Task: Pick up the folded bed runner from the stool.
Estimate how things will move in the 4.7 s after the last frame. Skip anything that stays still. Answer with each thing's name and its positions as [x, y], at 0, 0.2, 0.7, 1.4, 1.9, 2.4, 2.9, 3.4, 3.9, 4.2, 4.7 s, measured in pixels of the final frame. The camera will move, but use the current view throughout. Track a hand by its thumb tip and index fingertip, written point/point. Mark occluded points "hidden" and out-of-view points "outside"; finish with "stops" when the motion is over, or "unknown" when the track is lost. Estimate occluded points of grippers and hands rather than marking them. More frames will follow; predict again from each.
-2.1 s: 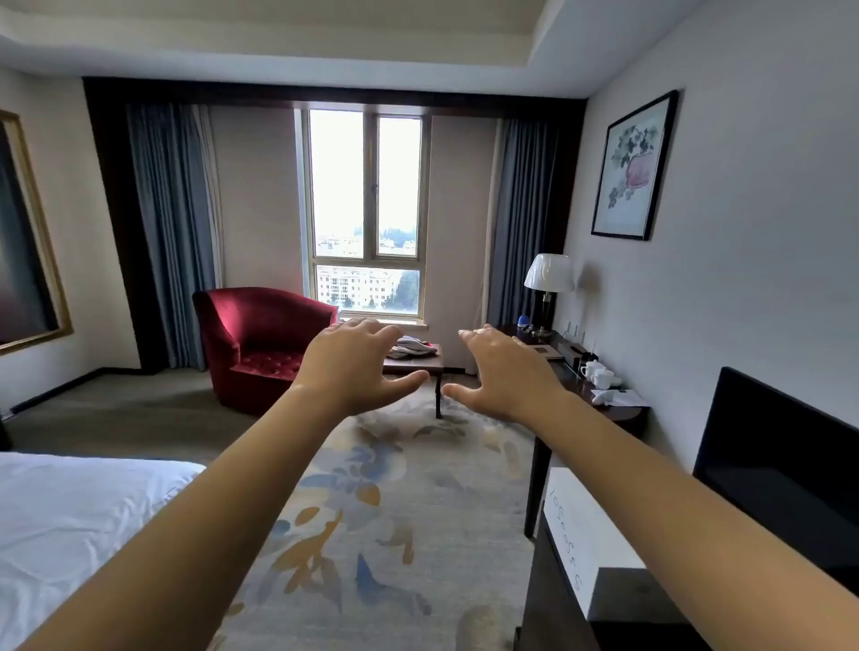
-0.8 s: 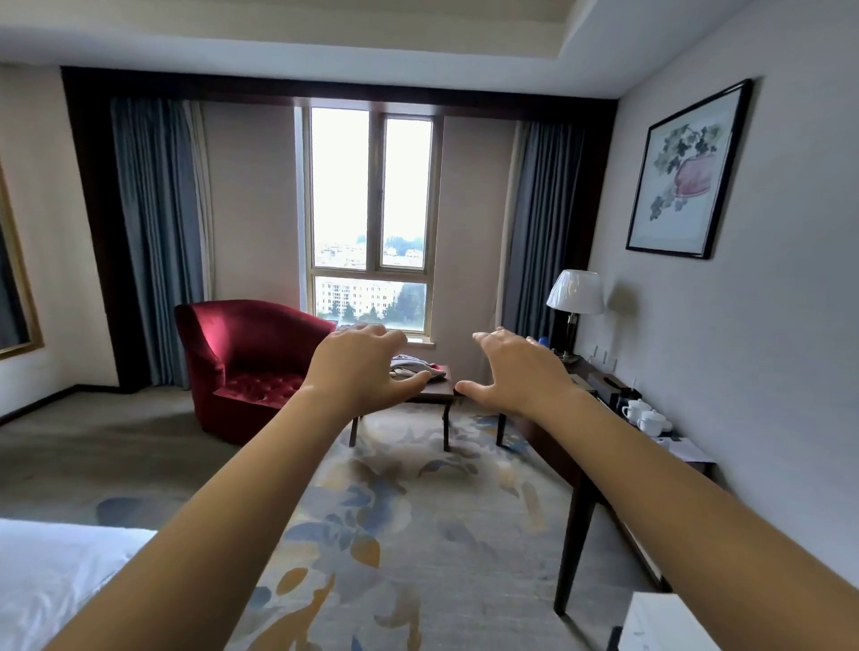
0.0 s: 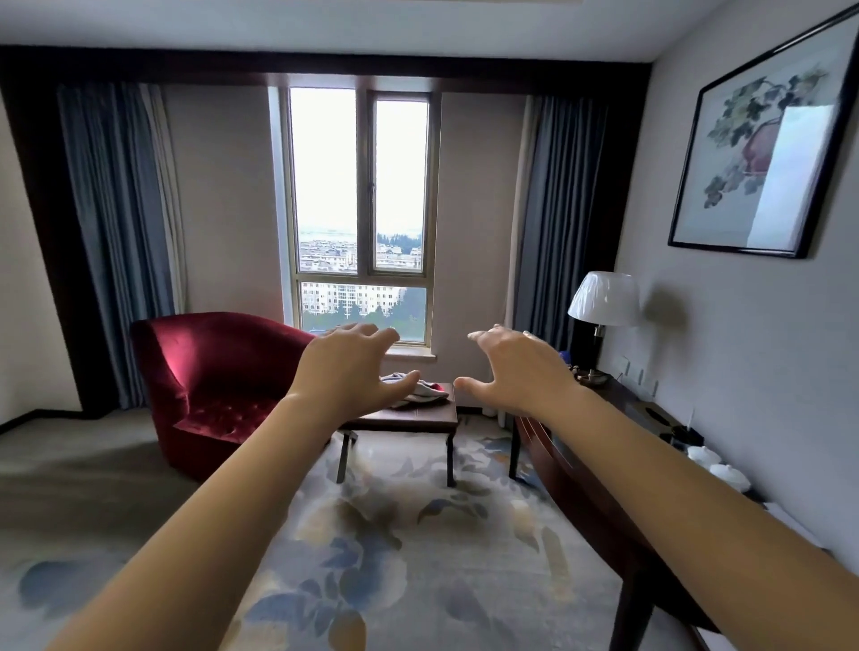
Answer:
left hand: [418, 372]/[396, 339] [415, 351]/[398, 324] [397, 299]/[388, 282] [412, 275]/[403, 264] [418, 275]/[411, 266] [408, 267]/[403, 260] [402, 271]/[397, 266] [395, 290]/[390, 287] [399, 322]/[395, 324] [403, 346]/[400, 348] [405, 373]/[402, 373]
right hand: [452, 380]/[470, 336] [440, 356]/[456, 320] [414, 303]/[429, 287] [423, 280]/[430, 266] [428, 280]/[432, 266] [416, 272]/[420, 262] [409, 273]/[412, 265] [401, 291]/[404, 285] [403, 324]/[407, 320] [408, 349]/[412, 343] [408, 381]/[408, 370]

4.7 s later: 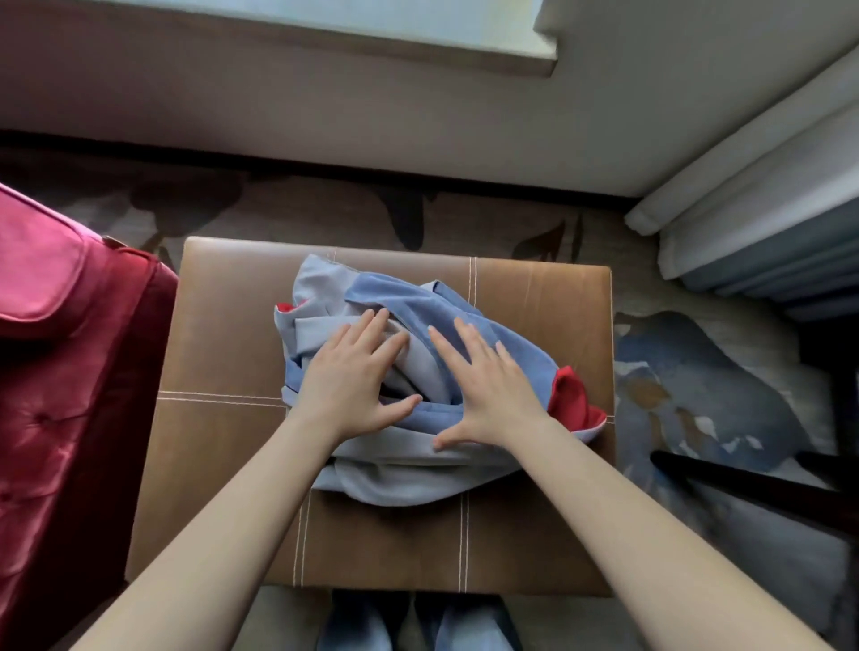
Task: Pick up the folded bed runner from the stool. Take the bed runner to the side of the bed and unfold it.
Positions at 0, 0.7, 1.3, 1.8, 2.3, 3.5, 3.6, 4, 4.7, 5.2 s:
gray, blue and red bed runner: [427, 387] [417, 389] [418, 388] [417, 391] [399, 368] hidden hidden hidden hidden hidden
left hand: [417, 399]/[402, 337] [393, 442]/[409, 334] [408, 399]/[406, 359] [404, 396]/[399, 357] [377, 368]/[374, 320] unknown
right hand: [431, 444]/[434, 325] [436, 435]/[424, 333] [438, 394]/[429, 359] [435, 394]/[434, 366] [425, 358]/[422, 328] unknown

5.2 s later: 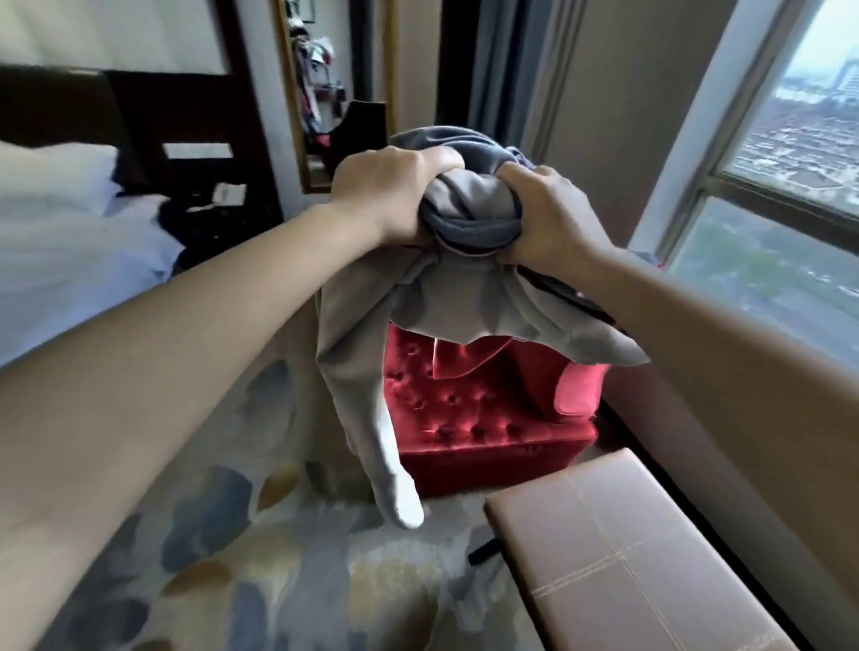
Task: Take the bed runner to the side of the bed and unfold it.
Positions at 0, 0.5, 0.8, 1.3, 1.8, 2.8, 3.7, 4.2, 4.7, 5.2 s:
gray, blue and red bed runner: [459, 268] [178, 235] outside outside outside outside outside outside outside outside
left hand: [451, 217]/[459, 174] [138, 191]/[127, 142] outside outside outside outside outside outside outside outside
right hand: [487, 247]/[498, 198] [208, 213]/[194, 156] [34, 180]/outside outside outside outside outside outside outside outside

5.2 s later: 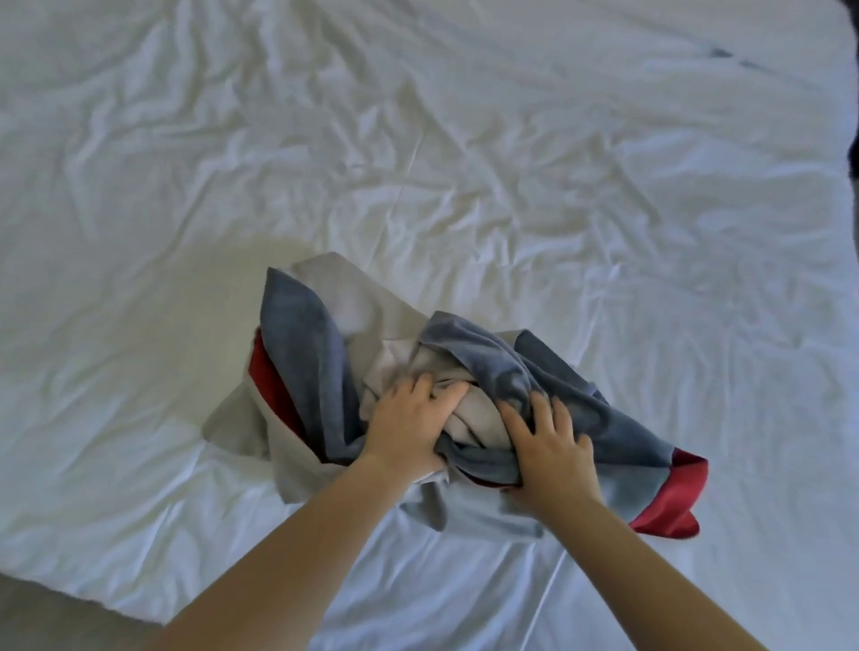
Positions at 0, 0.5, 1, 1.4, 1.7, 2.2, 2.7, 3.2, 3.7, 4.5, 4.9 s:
gray, blue and red bed runner: [456, 416] [482, 415] [472, 414] [474, 439] [471, 427] [503, 439] [551, 448] [502, 427] [535, 453] [545, 464] [530, 468]
left hand: [449, 452]/[462, 380] [487, 475]/[476, 384] [559, 433]/[568, 426] [554, 503]/[559, 490] [577, 433]/[595, 404] [597, 349]/[587, 354] [655, 357]/[663, 340] [628, 559]/[623, 517] [653, 580]/[663, 582] [627, 543]/[652, 502] [369, 454]/[379, 398]
right hand: [501, 469]/[502, 397] [520, 467]/[528, 395] [600, 479]/[596, 473] [590, 546]/[599, 548] [632, 462]/[628, 409] [715, 379]/[697, 376] [725, 409]/[720, 379] [664, 605]/[652, 520] [738, 586]/[716, 567] [743, 608]/[753, 530] [384, 462]/[406, 399]

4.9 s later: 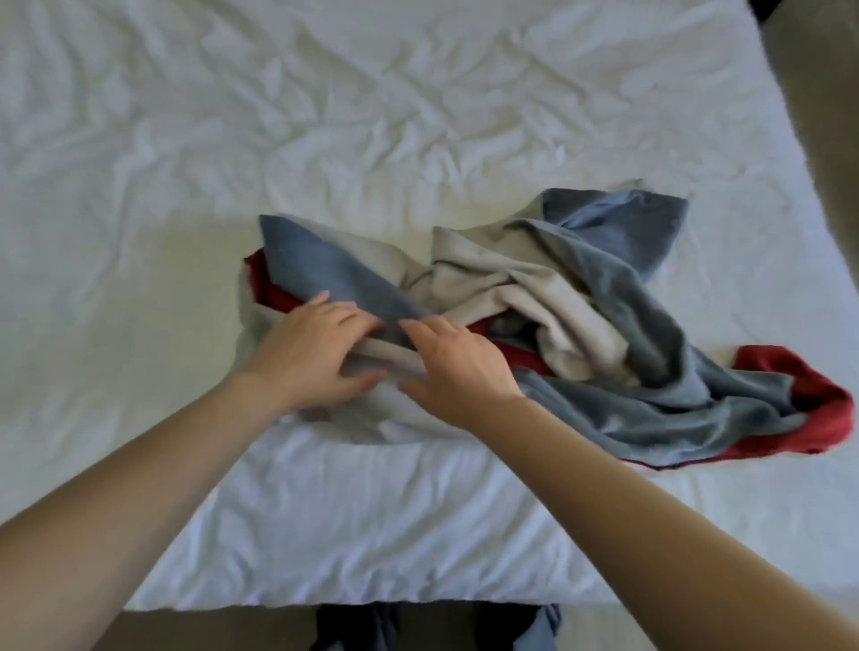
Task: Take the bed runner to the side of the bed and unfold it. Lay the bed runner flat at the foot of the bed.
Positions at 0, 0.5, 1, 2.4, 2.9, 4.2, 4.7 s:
gray, blue and red bed runner: [537, 336] [452, 339] [473, 374] [162, 350] [209, 352] [88, 354] [92, 350]
left hand: [382, 373]/[376, 324] [267, 362]/[289, 357] [161, 534]/[193, 501] [29, 307]/[8, 317] [78, 255]/[78, 225] outside outside
right hand: [399, 375]/[401, 313] [356, 383]/[348, 380] [260, 537]/[255, 526] [72, 226]/[77, 225] [206, 262]/[219, 243] outside [68, 268]/[117, 240]

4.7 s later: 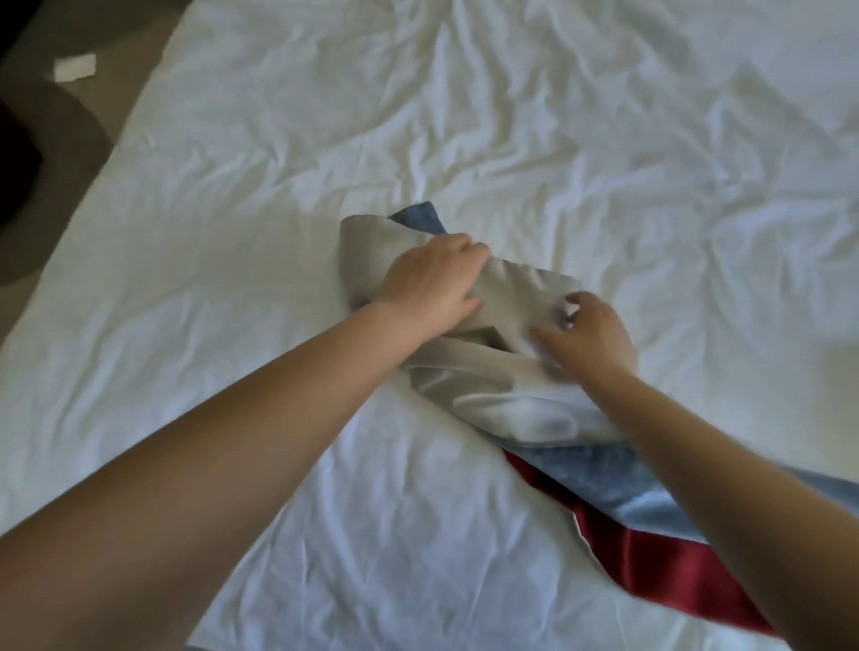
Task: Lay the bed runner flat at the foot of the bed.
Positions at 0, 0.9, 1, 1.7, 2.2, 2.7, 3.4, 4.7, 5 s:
gray, blue and red bed runner: [591, 443] [647, 501] [635, 512] [383, 539] [429, 565] [470, 545] [496, 572] [517, 446] [521, 464]
left hand: [479, 293]/[479, 256] [349, 388]/[363, 385] [314, 418]/[335, 411] [81, 390]/[115, 377] [199, 490]/[228, 455] [346, 478]/[354, 462] [349, 621]/[333, 581] [512, 405]/[500, 365] [467, 481]/[472, 477]
right hand: [531, 328]/[564, 298] [488, 403]/[473, 394] [445, 440]/[425, 421] [127, 521]/[114, 520] [365, 477]/[338, 432] [427, 489]/[430, 482] outside/[422, 626] [565, 410]/[551, 367] [544, 460]/[522, 423]

